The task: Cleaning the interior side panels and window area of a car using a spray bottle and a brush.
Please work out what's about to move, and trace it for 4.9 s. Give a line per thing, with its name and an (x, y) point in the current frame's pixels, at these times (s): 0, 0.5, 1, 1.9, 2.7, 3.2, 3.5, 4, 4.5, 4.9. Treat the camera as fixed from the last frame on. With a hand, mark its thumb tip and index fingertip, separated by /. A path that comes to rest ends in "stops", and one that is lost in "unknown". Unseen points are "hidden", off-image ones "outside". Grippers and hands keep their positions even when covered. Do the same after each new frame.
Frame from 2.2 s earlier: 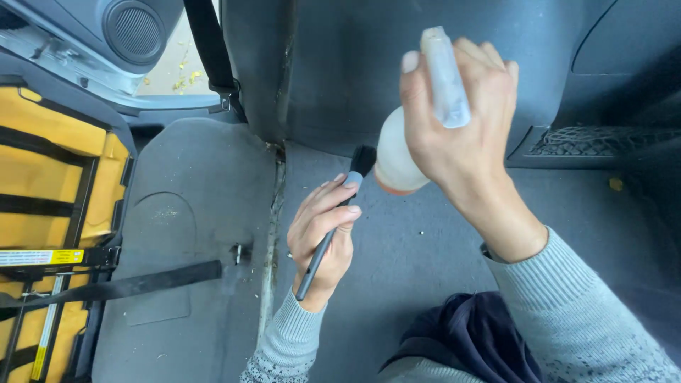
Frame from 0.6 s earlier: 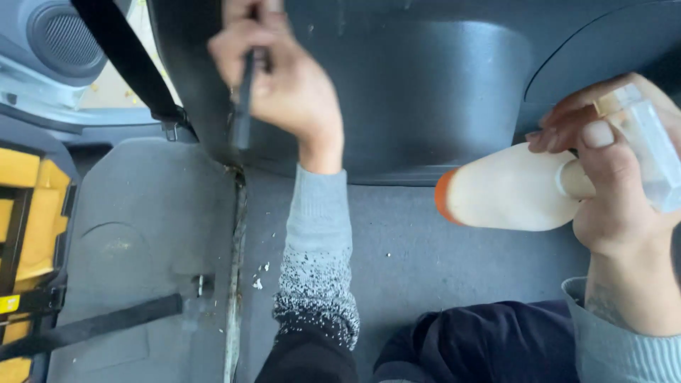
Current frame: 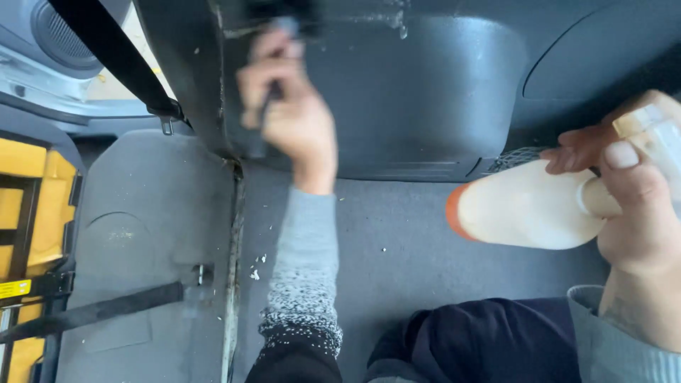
translucent spray bottle with orange base: (564, 198) (628, 216) outside outside outside outside outside (460, 256) (304, 224) (271, 253)
black detailing brush with gray collar: (273, 80) (285, 94) (480, 85) (494, 58) (461, 14) (647, 96) (591, 108) (347, 283) (269, 283) (238, 285)
left hand: (293, 53)/(291, 66) (296, 43)/(295, 65) (477, 29)/(462, 53) (557, 26)/(559, 48) outside/(504, 27) (664, 13)/(679, 22) (609, 97)/(611, 105) (356, 283)/(357, 288) (286, 271)/(286, 261) (250, 273)/(254, 263)
right hand: (606, 160)/(585, 165) (614, 186)/(591, 173) outside outside outside outside outside (443, 204)/(457, 213) (284, 172)/(305, 190) (247, 206)/(260, 212)

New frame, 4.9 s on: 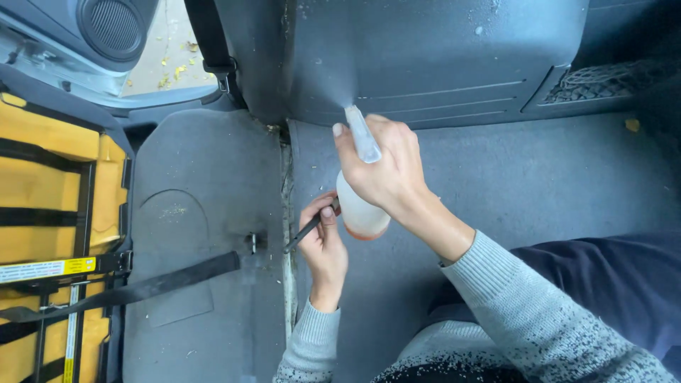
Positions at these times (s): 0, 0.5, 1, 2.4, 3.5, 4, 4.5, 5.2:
translucent spray bottle with orange base: (362, 181) (498, 190) (563, 189) (472, 193) (497, 186) (553, 156) (625, 153) (628, 192)
black detailing brush with gray collar: (316, 220) (368, 208) (393, 194) (343, 127) (247, 57) (488, 1) (556, 46) (469, 126)
left hand: (327, 209)/(329, 199) (385, 196)/(388, 189) (411, 187)/(401, 184) (319, 114)/(313, 122) (310, 24)/(315, 45) (450, 6)/(467, 2) (511, 48)/(552, 23) (471, 105)/(478, 114)
right hand: (338, 131)/(348, 140) (502, 140)/(507, 152) (586, 139)/(572, 153) (457, 164)/(448, 161) (500, 143)/(489, 142) (575, 115)/(559, 108) (654, 111)/(650, 108) (654, 170)/(632, 162)

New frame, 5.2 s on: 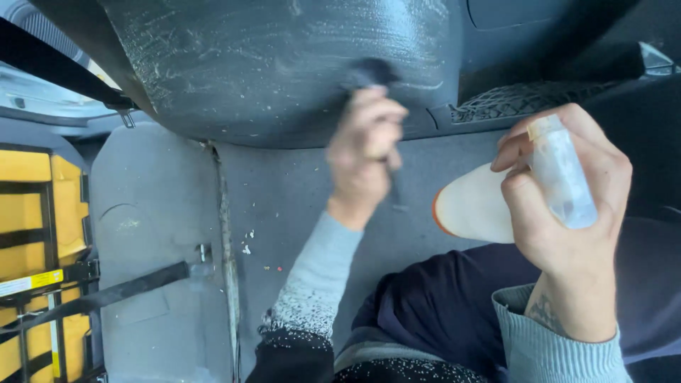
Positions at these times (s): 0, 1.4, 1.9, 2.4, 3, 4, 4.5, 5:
translucent spray bottle with orange base: (504, 194) (449, 225) (465, 211) (550, 179) (519, 181) (545, 195) (567, 196) (572, 179)
black detailing brush with gray collar: (381, 130) (162, 146) (145, 102) (402, 61) outside (529, 89) outside outside
left hand: (384, 108)/(386, 118) (213, 112)/(214, 126) (191, 71)/(193, 84) (390, 33)/(403, 38) (526, 2)/(527, 2) (546, 101)/(545, 92) (548, 3)/outside outside
right hand: (523, 173)/(508, 165) (464, 215)/(451, 206) (480, 198)/(464, 192) (528, 144)/(509, 139) (512, 116)/(501, 143) (548, 119)/(530, 142) (564, 142)/(542, 164) (584, 146)/(575, 160)

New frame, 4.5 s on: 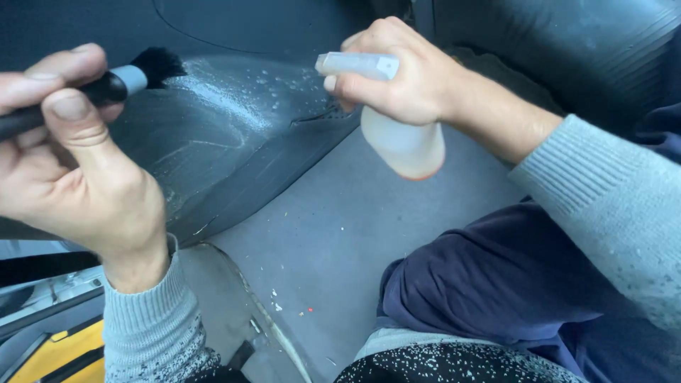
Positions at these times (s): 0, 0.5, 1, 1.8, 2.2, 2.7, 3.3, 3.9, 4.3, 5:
translucent spray bottle with orange base: (394, 119) (355, 114) (375, 83) (387, 140) (351, 110) (338, 132) (367, 109) (377, 107) (386, 101) (388, 87)
black detailing brush with gray collar: (85, 94) (50, 109) (101, 121) (160, 106) (86, 90) (28, 112) (126, 98) (210, 55) (119, 57) (221, 56)
left hand: (83, 99)/(77, 88) (61, 95)/(31, 89) (129, 92)/(98, 106) (190, 83)/(177, 103) (133, 69)/(109, 65) (54, 71)/(22, 97) (169, 75)/(179, 66) (203, 43)/(216, 43) (139, 10)/(154, 38) (256, 58)/(266, 54)
right hand: (333, 90)/(359, 109) (324, 91)/(349, 97) (356, 71)/(376, 77) (372, 81)/(381, 101) (330, 81)/(349, 88) (301, 110)/(327, 113) (334, 75)/(344, 70) (343, 64)/(354, 65) (354, 65)/(369, 70) (366, 45)/(370, 48)

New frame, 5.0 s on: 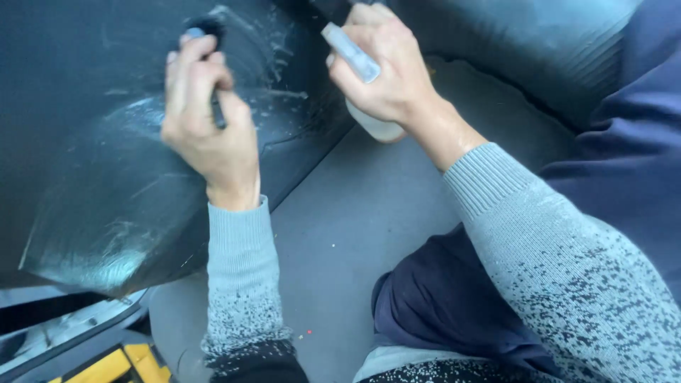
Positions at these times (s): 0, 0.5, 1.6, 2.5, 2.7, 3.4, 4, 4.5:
translucent spray bottle with orange base: (367, 91) (379, 87) (391, 92) (398, 87) (395, 80) stops
black detailing brush with gray collar: (211, 74) (247, 72) (318, 73) (283, 45) (308, 50) hidden hidden (317, 40)
left hand: (244, 74)/(251, 69) (272, 72)/(284, 78) (314, 74)/(320, 71) (275, 43)/(284, 49) (292, 45)/(298, 52) (314, 46)/(312, 53) (321, 60)/(310, 62) (317, 49)/(320, 60)
right hand: (342, 55)/(347, 57) (345, 56)/(350, 59) (351, 58)/(357, 54) (359, 49)/(358, 43) (359, 45)/(351, 31) unknown

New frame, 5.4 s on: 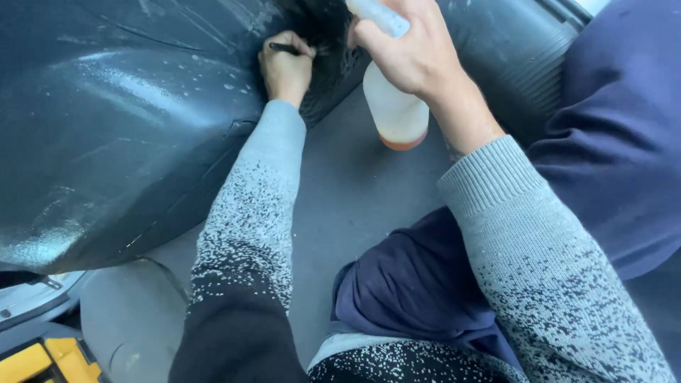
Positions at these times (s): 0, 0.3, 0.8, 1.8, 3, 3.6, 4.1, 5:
translucent spray bottle with orange base: (392, 85) (392, 95) (389, 101) hidden (398, 128) (399, 128) (402, 116) (409, 114)
black detailing brush with gray collar: (298, 50) (315, 62) (307, 69) (294, 49) hidden hidden hidden hidden
left hand: (312, 50)/(310, 54) (310, 61)/(317, 64) (312, 66)/(303, 66) (309, 67)/(301, 67) (274, 97)/(276, 97) (282, 93)/(281, 97) (289, 85)/(285, 88) (301, 75)/(295, 80)
right hand: (364, 39)/(361, 40) (355, 48)/(358, 38) (347, 54)/(347, 38) unknown

